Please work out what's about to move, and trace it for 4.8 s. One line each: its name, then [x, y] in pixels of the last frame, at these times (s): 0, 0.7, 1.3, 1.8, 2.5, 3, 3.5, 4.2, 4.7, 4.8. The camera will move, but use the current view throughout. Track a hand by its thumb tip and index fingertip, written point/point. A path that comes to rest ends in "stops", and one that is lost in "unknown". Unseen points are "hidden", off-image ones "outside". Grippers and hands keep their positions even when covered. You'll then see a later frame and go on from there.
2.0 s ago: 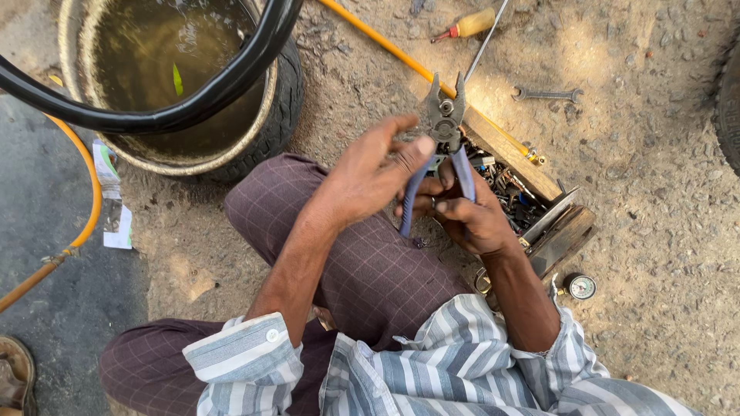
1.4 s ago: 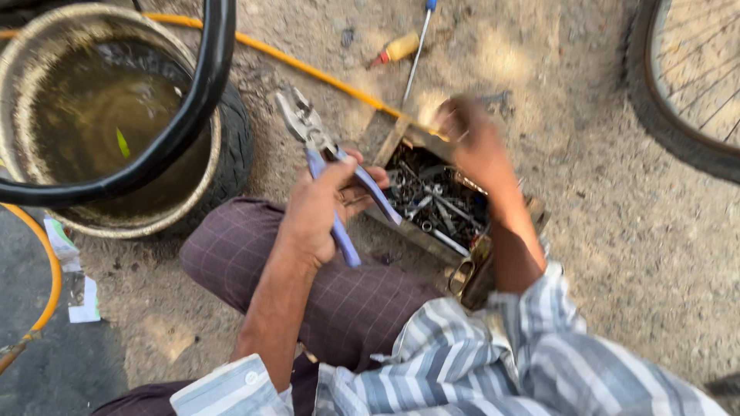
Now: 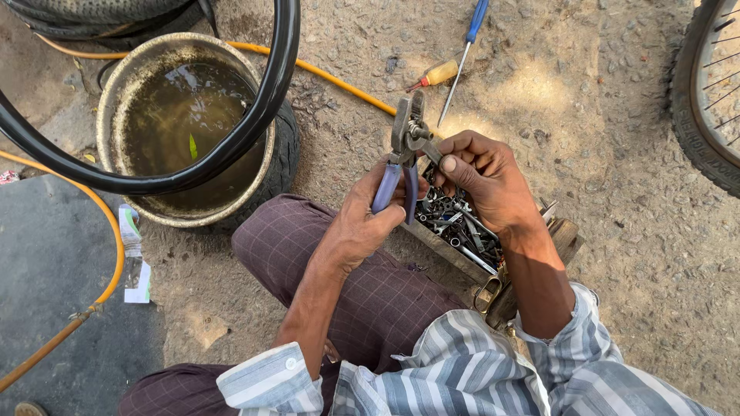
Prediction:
pliers with lavender-blue handles: [401, 156] [398, 157] [412, 163] [318, 126] [349, 129] [288, 171] [210, 253] [130, 337] [113, 331] [100, 320]
small grey open-ended spanner: [437, 157] [462, 159] [461, 158] [524, 162] [592, 165] [592, 165] hidden hidden hidden hidden
left hand: [394, 213]/[413, 164] [399, 212]/[419, 149] [400, 220]/[421, 161] [333, 131]/[343, 116] [351, 134]/[361, 130] [258, 171]/[294, 138] unknown
right hand: [444, 159]/[435, 151] [465, 171]/[460, 157] [455, 147]/[452, 147] [588, 154]/[593, 160] [533, 276]/[533, 291] [546, 240]/[539, 231] [550, 228]/[544, 229] [520, 220]/[539, 204] [453, 194]/[466, 188] [475, 189]/[486, 185]

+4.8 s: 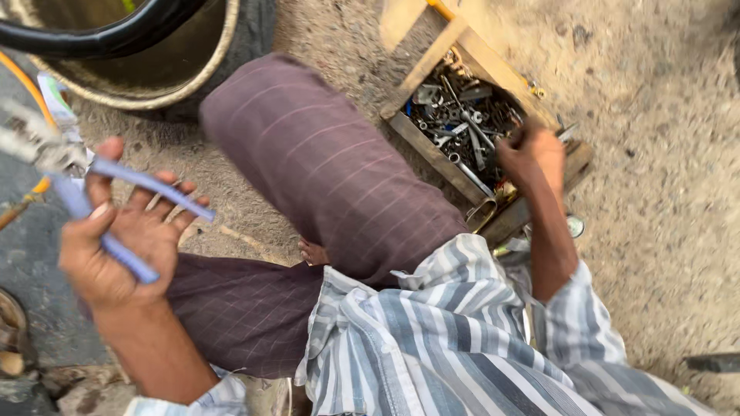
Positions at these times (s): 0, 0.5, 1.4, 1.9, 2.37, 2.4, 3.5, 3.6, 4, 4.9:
pliers with lavender-blue handles: [92, 179] [211, 139] [241, 159] [237, 153] [225, 162] [223, 162] [254, 171] [252, 170] [242, 174] [242, 162]
dark steel open-ended spanner: hidden hidden [259, 171] [253, 166] [277, 130] [280, 127] [275, 155] [271, 156] stops
left hand: [106, 212]/[118, 151] [234, 191]/[236, 122] [263, 210]/[273, 170] [258, 210]/[268, 176] [247, 223]/[255, 159] [246, 224]/[255, 161] [262, 229]/[285, 189] [263, 231]/[285, 193] [252, 236]/[278, 195] [271, 201]/[265, 153]
right hand: [504, 145]/[517, 145] [632, 71]/[641, 19] [261, 163]/[270, 189] [253, 173]/[264, 188] [284, 141]/[295, 142] [287, 136]/[299, 138] [267, 150]/[288, 176] [264, 152]/[285, 176] [262, 158]/[290, 166] [258, 147]/[274, 169]

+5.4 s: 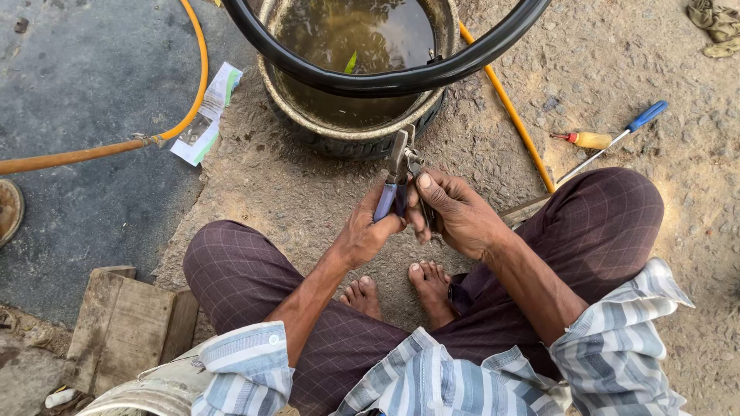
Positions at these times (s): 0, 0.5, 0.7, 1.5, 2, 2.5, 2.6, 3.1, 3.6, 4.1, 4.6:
pliers with lavender-blue handles: [395, 179] [395, 178] [409, 192] [399, 187] [408, 192] [389, 170] [394, 171] [390, 173] [394, 173] [395, 175] [397, 193]
dark steel open-ended spanner: [423, 194] [421, 181] [449, 168] [429, 198] [446, 173] [445, 191] [432, 196] [436, 184] [425, 193] [423, 185] [434, 163]
left hand: [396, 222]/[411, 186] [396, 220]/[409, 205] [392, 229]/[406, 213] [394, 222]/[406, 199] [391, 231]/[406, 212] [393, 217]/[408, 188] [396, 219]/[408, 192] [392, 221]/[408, 190] [392, 218]/[407, 196] [391, 221]/[405, 201] [384, 226]/[399, 202]
right hand: [426, 177]/[414, 205] [419, 181]/[409, 200] [461, 166]/[458, 163] [430, 179]/[416, 198] [467, 174]/[445, 171] [442, 177]/[430, 184] [433, 179]/[421, 188] [437, 176]/[423, 185] [427, 174]/[414, 193] [424, 175]/[413, 190] [469, 168]/[460, 154]

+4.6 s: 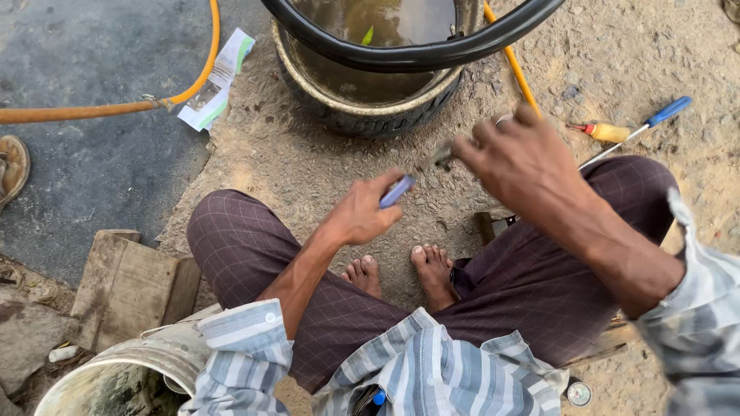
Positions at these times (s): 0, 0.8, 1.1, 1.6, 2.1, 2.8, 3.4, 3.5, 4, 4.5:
dark steel open-ended spanner: [451, 151] [436, 190] [438, 184] [497, 125] [444, 197] [453, 168] [488, 164] [460, 194] [451, 196] [463, 163]
left hand: [395, 212]/[411, 190] [400, 210]/[413, 194] [400, 215]/[412, 201] [404, 213]/[420, 193] [405, 215]/[418, 198] [403, 220]/[422, 200] [407, 217]/[423, 193] [406, 219]/[423, 194] [408, 223]/[426, 196] [400, 226]/[414, 206]
right hand: [486, 159]/[478, 145] [442, 172]/[423, 189] [438, 176]/[424, 193] [519, 130]/[503, 130] [448, 180]/[431, 195] [449, 175]/[447, 186] [493, 169]/[480, 181] [461, 188]/[449, 202] [454, 187]/[438, 202] [493, 171]/[481, 160]

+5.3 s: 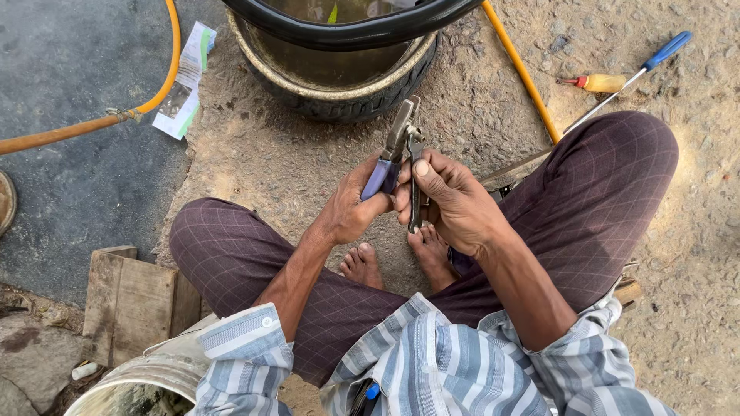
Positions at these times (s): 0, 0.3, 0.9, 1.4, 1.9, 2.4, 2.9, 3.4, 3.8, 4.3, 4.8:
pliers with lavender-blue handles: [388, 157] [390, 157] [392, 161] [408, 157] [394, 155] [396, 156] [399, 158] [399, 162] [386, 151] [390, 154] [399, 157]
dark steel open-ended spanner: [415, 183] [410, 186] [422, 159] [448, 132] [451, 171] [421, 186] [418, 183] [446, 135] [481, 158] [408, 186] [416, 186]
left hand: [384, 197]/[397, 157] [383, 196]/[395, 155] [385, 208]/[404, 180] [396, 205]/[404, 179] [392, 199]/[407, 171] [392, 198]/[406, 165] [395, 195]/[402, 169] [392, 213]/[410, 191] [388, 198]/[405, 166] [398, 188]/[401, 152] [398, 193]/[410, 156]
right hand: [422, 162]/[405, 177] [420, 165]/[401, 179] [419, 166]/[414, 179] [483, 139]/[458, 125] [447, 168]/[436, 179] [433, 161]/[414, 175] [431, 164]/[413, 179] [497, 132]/[467, 123] [478, 164]/[465, 169] [421, 164]/[401, 176] [430, 167]/[410, 179]

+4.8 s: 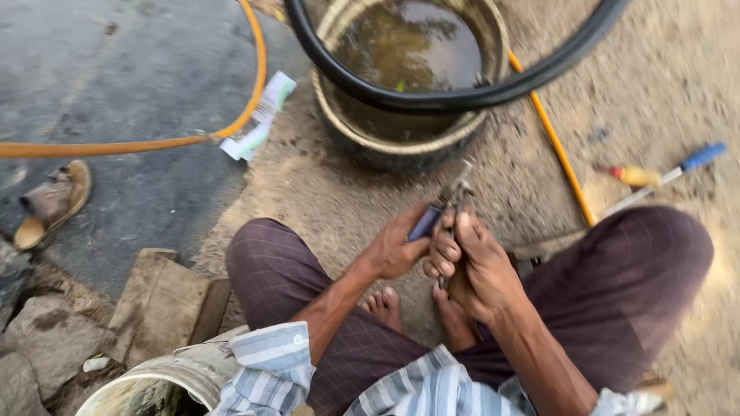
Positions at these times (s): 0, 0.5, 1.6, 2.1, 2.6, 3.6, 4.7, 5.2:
pliers with lavender-blue handles: [437, 206] [443, 219] [429, 197] [431, 204] [418, 187] [423, 195] stops
dark steel open-ended spanner: [452, 233] [482, 199] [457, 220] [471, 183] [506, 168] [438, 216] [450, 226] [443, 224]
left hand: [433, 239]/[446, 207] [426, 260]/[438, 243] [425, 235]/[439, 218] [426, 248]/[441, 226] [417, 231]/[430, 212] [415, 235]/[430, 216] [421, 236]/[433, 209] [417, 230]/[425, 203]
right hand: [467, 218]/[447, 226] [531, 188]/[499, 181] [463, 197]/[447, 213] [475, 197]/[483, 200] [509, 170]/[494, 184] [449, 198]/[432, 213] [460, 204]/[443, 218] [456, 199]/[437, 211]

